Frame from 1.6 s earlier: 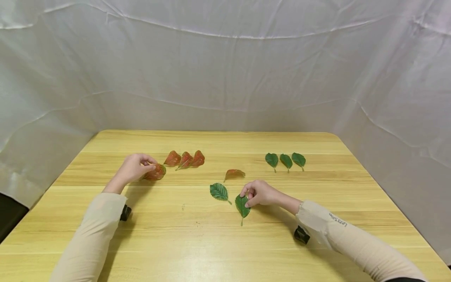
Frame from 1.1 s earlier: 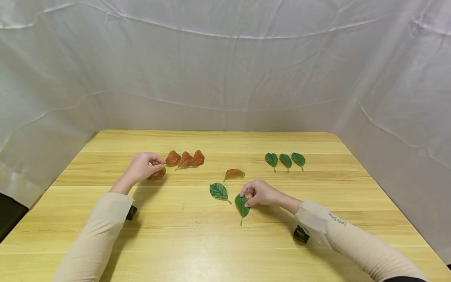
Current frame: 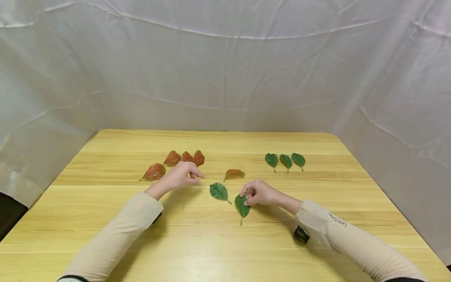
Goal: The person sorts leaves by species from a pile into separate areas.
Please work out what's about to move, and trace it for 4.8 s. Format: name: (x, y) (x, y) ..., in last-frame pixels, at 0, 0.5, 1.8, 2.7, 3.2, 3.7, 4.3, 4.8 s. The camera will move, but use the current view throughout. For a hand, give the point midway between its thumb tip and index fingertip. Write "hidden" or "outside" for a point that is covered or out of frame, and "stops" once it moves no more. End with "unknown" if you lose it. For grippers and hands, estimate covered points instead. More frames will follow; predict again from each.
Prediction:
narrow green leaf: (242, 205) (243, 205) (248, 201) (264, 189) (275, 185) stops
left hand: (204, 180) (215, 188) (219, 194) stops
right hand: (244, 202) (242, 202) (246, 199) (264, 187) (275, 183) (278, 184) (275, 181) (265, 182)

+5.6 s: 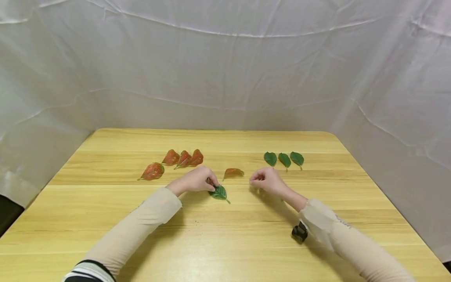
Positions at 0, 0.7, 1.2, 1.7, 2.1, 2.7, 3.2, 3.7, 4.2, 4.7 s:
curled red-orange leaf: (234, 172) (234, 172) (234, 172) (234, 172) (234, 172) (234, 172) (235, 174) (236, 176) (230, 167) (222, 165)
left hand: (218, 189) (217, 185) (217, 177) (222, 169) (227, 165) (230, 166) (234, 167) (236, 170) (234, 167) (228, 165)
right hand: (251, 183) (233, 190) (225, 195) (224, 198) (224, 201) (224, 202) (224, 202) (226, 205) stops

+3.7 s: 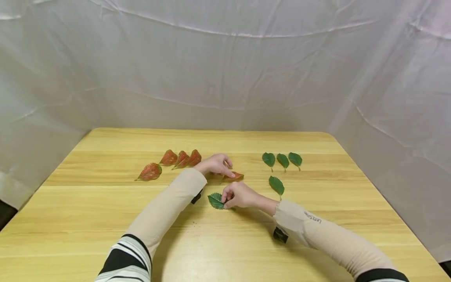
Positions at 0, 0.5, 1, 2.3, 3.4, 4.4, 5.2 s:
curled red-orange leaf: (234, 177) (229, 168) (220, 166) (192, 172) (164, 174) stops
left hand: (235, 171) (233, 167) (226, 165) (196, 170) (167, 171) (164, 172) (196, 183)

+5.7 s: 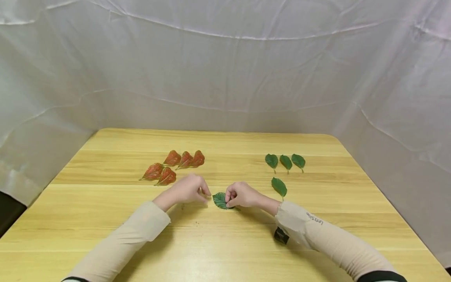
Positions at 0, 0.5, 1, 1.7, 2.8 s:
green leaf with pale veins: (222, 201) (223, 199) (232, 196) (257, 181) (293, 181)
right hand: (228, 205) (230, 203) (237, 199) (262, 185) (298, 182)

